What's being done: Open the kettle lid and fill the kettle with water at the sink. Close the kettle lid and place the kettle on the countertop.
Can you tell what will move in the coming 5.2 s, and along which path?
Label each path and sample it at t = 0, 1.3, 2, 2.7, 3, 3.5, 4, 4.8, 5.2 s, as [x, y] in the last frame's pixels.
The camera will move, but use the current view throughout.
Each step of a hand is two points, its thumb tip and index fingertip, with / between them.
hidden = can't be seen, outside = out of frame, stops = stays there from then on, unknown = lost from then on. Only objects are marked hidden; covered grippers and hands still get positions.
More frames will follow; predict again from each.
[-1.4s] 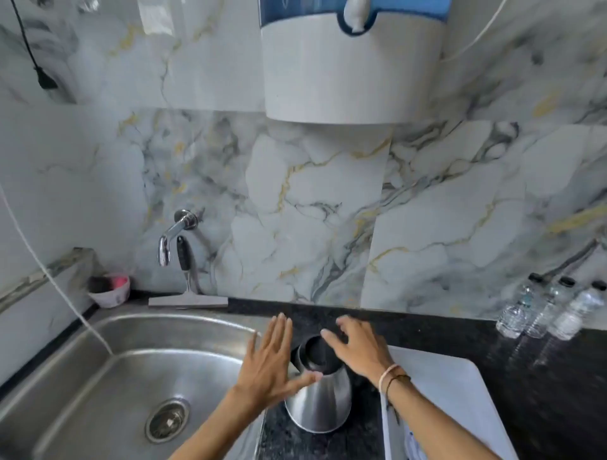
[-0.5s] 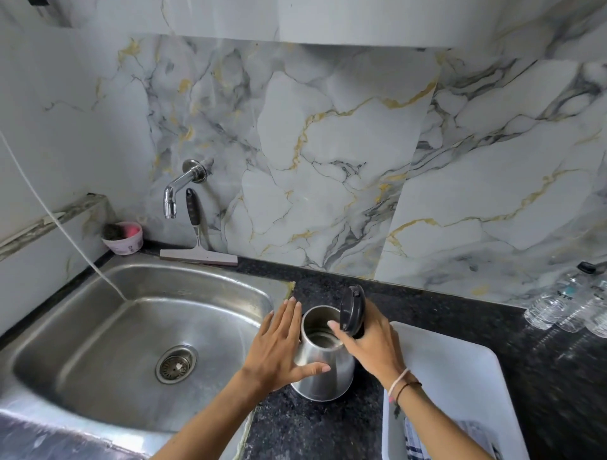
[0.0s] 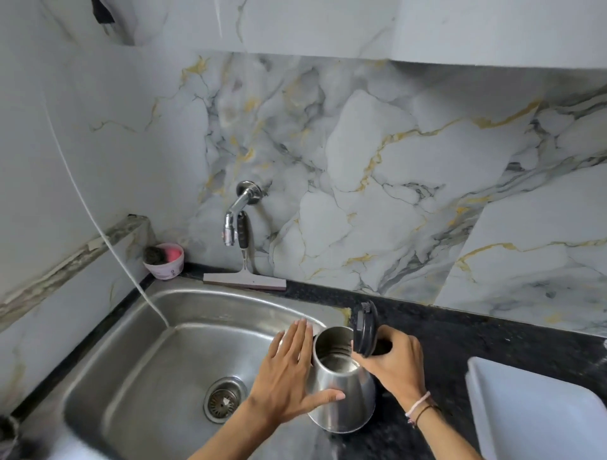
steel kettle with black lid and handle: [341, 386] [243, 290] [237, 297] [235, 310] [240, 313] [243, 321] [307, 357] [415, 415] [411, 410]
left hand: [342, 393]/[303, 343] [228, 236]/[235, 229] [227, 236]/[236, 228] [227, 236]/[235, 228] [227, 237]/[234, 229] [231, 238]/[229, 229] [279, 302]/[259, 267] [412, 401]/[389, 352] [412, 338]/[392, 313]
right hand: [352, 353]/[371, 354] [249, 264]/[269, 270] [241, 269]/[262, 274] [238, 280]/[258, 284] [241, 282]/[260, 285] [245, 289]/[263, 291] [316, 330]/[334, 333] [461, 395]/[446, 354] [425, 337]/[422, 333]

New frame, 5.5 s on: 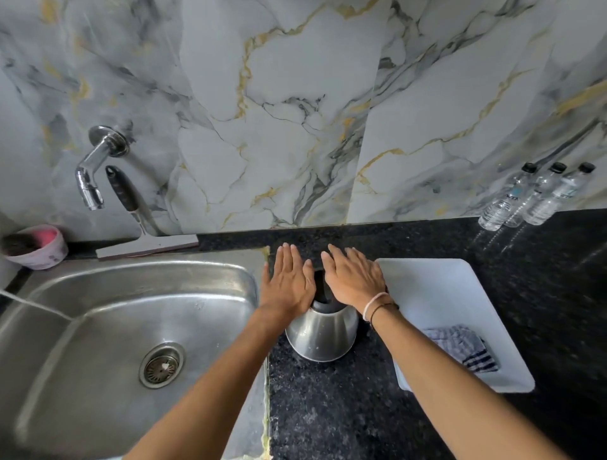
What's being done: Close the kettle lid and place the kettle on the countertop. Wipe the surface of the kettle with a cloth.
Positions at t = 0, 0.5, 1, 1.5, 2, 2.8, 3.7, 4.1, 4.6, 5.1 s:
steel kettle with black lid and handle: [322, 322] [322, 322] [322, 322] [322, 322] [323, 310] [323, 318] [329, 316] [329, 315] [323, 312] [322, 309]
blue and white checked cloth: [457, 349] [457, 349] [458, 349] [329, 328] [326, 324] [352, 334] [293, 325] [286, 308] [281, 307] [292, 314]
left hand: [307, 263]/[291, 245] [442, 317]/[432, 300] [445, 344]/[445, 329] [322, 353]/[320, 323] [316, 317]/[304, 312] [347, 332]/[307, 337] [274, 298]/[291, 284] [257, 286]/[280, 293] [259, 280]/[284, 277] [284, 279]/[305, 276]
right hand: [326, 254]/[330, 246] [466, 339]/[445, 314] [476, 356]/[465, 340] [339, 238]/[333, 235] [291, 268]/[287, 245] [291, 271]/[286, 238] [291, 266]/[288, 232] [292, 266]/[291, 225] [310, 248]/[310, 260] [307, 249]/[313, 227]

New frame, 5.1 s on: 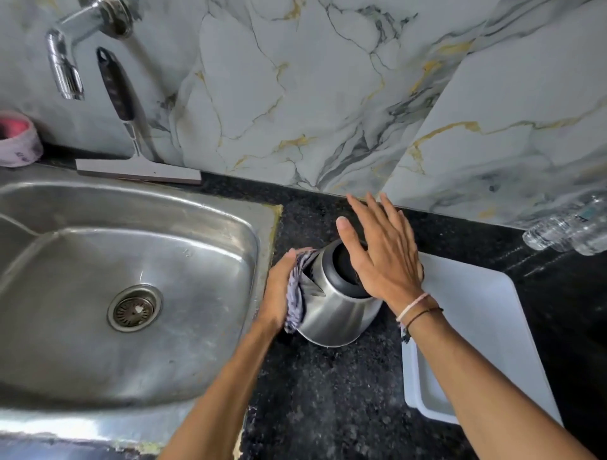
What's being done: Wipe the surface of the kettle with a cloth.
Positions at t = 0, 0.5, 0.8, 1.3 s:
steel kettle with black lid and handle: [340, 299] [342, 297] [347, 301] [431, 347]
blue and white checked cloth: [297, 292] [315, 309] [335, 281] [373, 260]
left hand: [298, 251]/[325, 253] [291, 267]/[302, 262] [309, 229]/[313, 243] [351, 238]/[386, 246]
right hand: [344, 222]/[352, 195] [338, 220]/[352, 203] [343, 214]/[371, 205] [468, 235]/[386, 273]

